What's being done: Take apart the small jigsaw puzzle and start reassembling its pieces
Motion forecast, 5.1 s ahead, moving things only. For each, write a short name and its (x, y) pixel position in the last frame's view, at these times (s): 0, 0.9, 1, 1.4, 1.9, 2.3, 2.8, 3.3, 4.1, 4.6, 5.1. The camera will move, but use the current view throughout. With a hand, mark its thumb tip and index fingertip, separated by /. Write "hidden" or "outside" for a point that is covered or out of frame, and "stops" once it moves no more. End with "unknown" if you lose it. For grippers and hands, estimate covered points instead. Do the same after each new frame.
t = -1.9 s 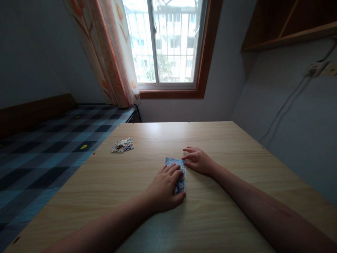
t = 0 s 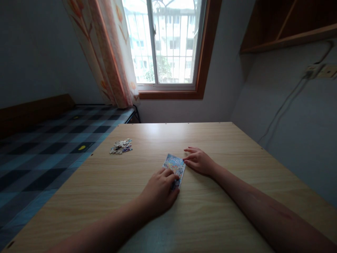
blue Bluey picture sheet: (173, 170) (173, 167) (173, 167) (173, 165) (175, 162) (174, 164) (174, 171) (184, 188) (183, 193) stops
left hand: (177, 189)/(181, 181) (176, 182)/(181, 180) (175, 183)/(179, 183) (172, 181)/(177, 180) (169, 171)/(175, 166) (173, 173)/(175, 170) (172, 176)/(176, 172) (182, 195)/(182, 186) (171, 173)/(174, 168) (155, 158)/(153, 149) (127, 140)/(126, 139)
right hand: (185, 162)/(183, 161) (185, 162)/(182, 161) (185, 162)/(182, 161) (186, 162)/(183, 161) (186, 162)/(183, 161) (185, 162)/(183, 161) (185, 164)/(182, 160) (187, 160)/(183, 157) (191, 154)/(189, 148) (190, 153)/(190, 147) (189, 151)/(188, 147)

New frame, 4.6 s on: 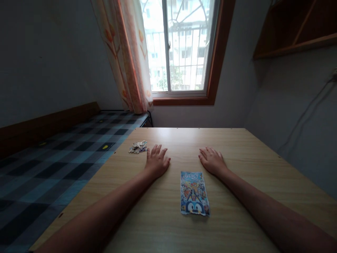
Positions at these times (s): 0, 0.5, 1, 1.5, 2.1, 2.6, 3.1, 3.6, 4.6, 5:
blue Bluey picture sheet: (194, 192) (194, 192) (194, 192) (193, 194) (194, 214) (192, 211) stops
pile of jigsaw pieces: (138, 148) (140, 148) hidden hidden (179, 156) (186, 160) (186, 164) (189, 167) stops
left hand: (168, 159)/(166, 150) (144, 141)/(142, 140) (158, 147)/(157, 143) (183, 153)/(182, 147) (187, 157)/(185, 150) (193, 161)/(192, 154) (182, 149)/(184, 147) (188, 158)/(186, 152) (181, 156)/(180, 150) (179, 153)/(179, 151)
right hand: (201, 156)/(200, 151) (200, 154)/(199, 150) (197, 154)/(197, 150) (192, 176)/(190, 151) (191, 182)/(188, 157) (194, 172)/(192, 152) (196, 154)/(192, 150) (194, 160)/(188, 155) (199, 157)/(193, 152) (199, 157)/(195, 154)

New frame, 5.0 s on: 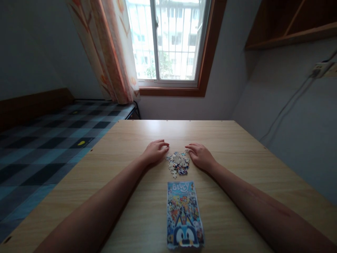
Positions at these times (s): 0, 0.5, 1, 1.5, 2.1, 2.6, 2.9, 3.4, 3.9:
small jigsaw piece: hidden hidden hidden hidden (174, 153) (162, 146) (153, 143) hidden hidden
left hand: (168, 148)/(169, 146) (167, 156)/(169, 148) (166, 154)/(169, 148) (170, 154)/(173, 151) (171, 154)/(177, 151) (161, 146)/(162, 146) (152, 143)/(154, 144) (156, 144)/(155, 145) (156, 143)/(150, 137)

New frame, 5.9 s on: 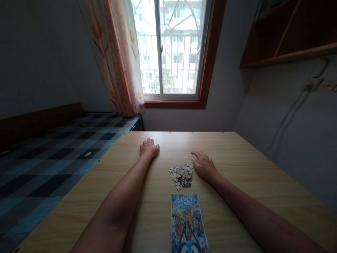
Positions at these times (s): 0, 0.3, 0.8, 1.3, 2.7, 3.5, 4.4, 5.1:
small jigsaw piece: hidden hidden hidden hidden hidden (178, 165) (145, 151) (142, 145)
left hand: (157, 144)/(152, 140) (158, 144)/(153, 140) (156, 143)/(151, 138) (154, 143)/(152, 139) (181, 170)/(180, 170) (177, 163)/(178, 164) (142, 148)/(144, 147) (143, 149)/(143, 146)
right hand: (194, 160)/(191, 154) (192, 160)/(189, 154) (185, 172)/(178, 168) (186, 171)/(179, 168) (193, 162)/(187, 162) stops

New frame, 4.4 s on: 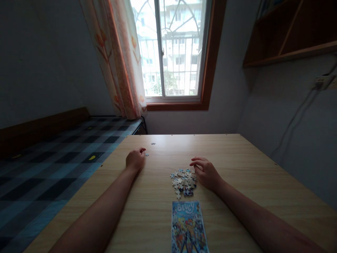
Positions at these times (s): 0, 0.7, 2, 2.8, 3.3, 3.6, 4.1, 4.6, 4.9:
small jigsaw piece: (147, 155) (144, 149) hidden (148, 145) stops
small jigsaw piece: hidden hidden hidden hidden hidden hidden (193, 171) (193, 166) (191, 164)
left hand: (144, 152)/(146, 151) (145, 153)/(145, 150) (150, 148)/(151, 145) (148, 148)/(148, 145) (159, 145)/(156, 150) (163, 147)/(157, 154) stops
right hand: (196, 166)/(190, 167) (195, 167)/(190, 167) (197, 166)/(192, 167) (196, 166)/(192, 167) (196, 168)/(190, 168) (195, 175)/(186, 173) (195, 169)/(192, 170) (198, 166)/(194, 166) (196, 166)/(191, 165)

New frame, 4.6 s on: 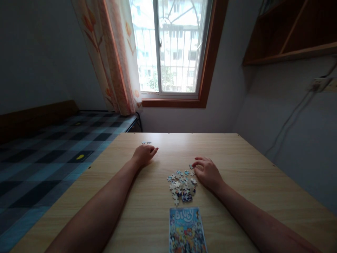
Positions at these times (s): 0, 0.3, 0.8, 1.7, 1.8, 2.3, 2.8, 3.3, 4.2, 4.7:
small jigsaw piece: (191, 167) (189, 165) (182, 164) (158, 153) (156, 152) (154, 148) (152, 144) stops
left hand: (158, 148)/(152, 155) (160, 150)/(154, 157) (177, 164)/(182, 162) (163, 154)/(161, 155) (159, 151)/(159, 153) (156, 150)/(155, 153) (156, 148)/(154, 146) (156, 148)/(152, 147) (143, 146)/(143, 143) (144, 146)/(143, 143)
right hand: (197, 168)/(192, 167) (194, 168)/(189, 166) (195, 172)/(186, 173) stops

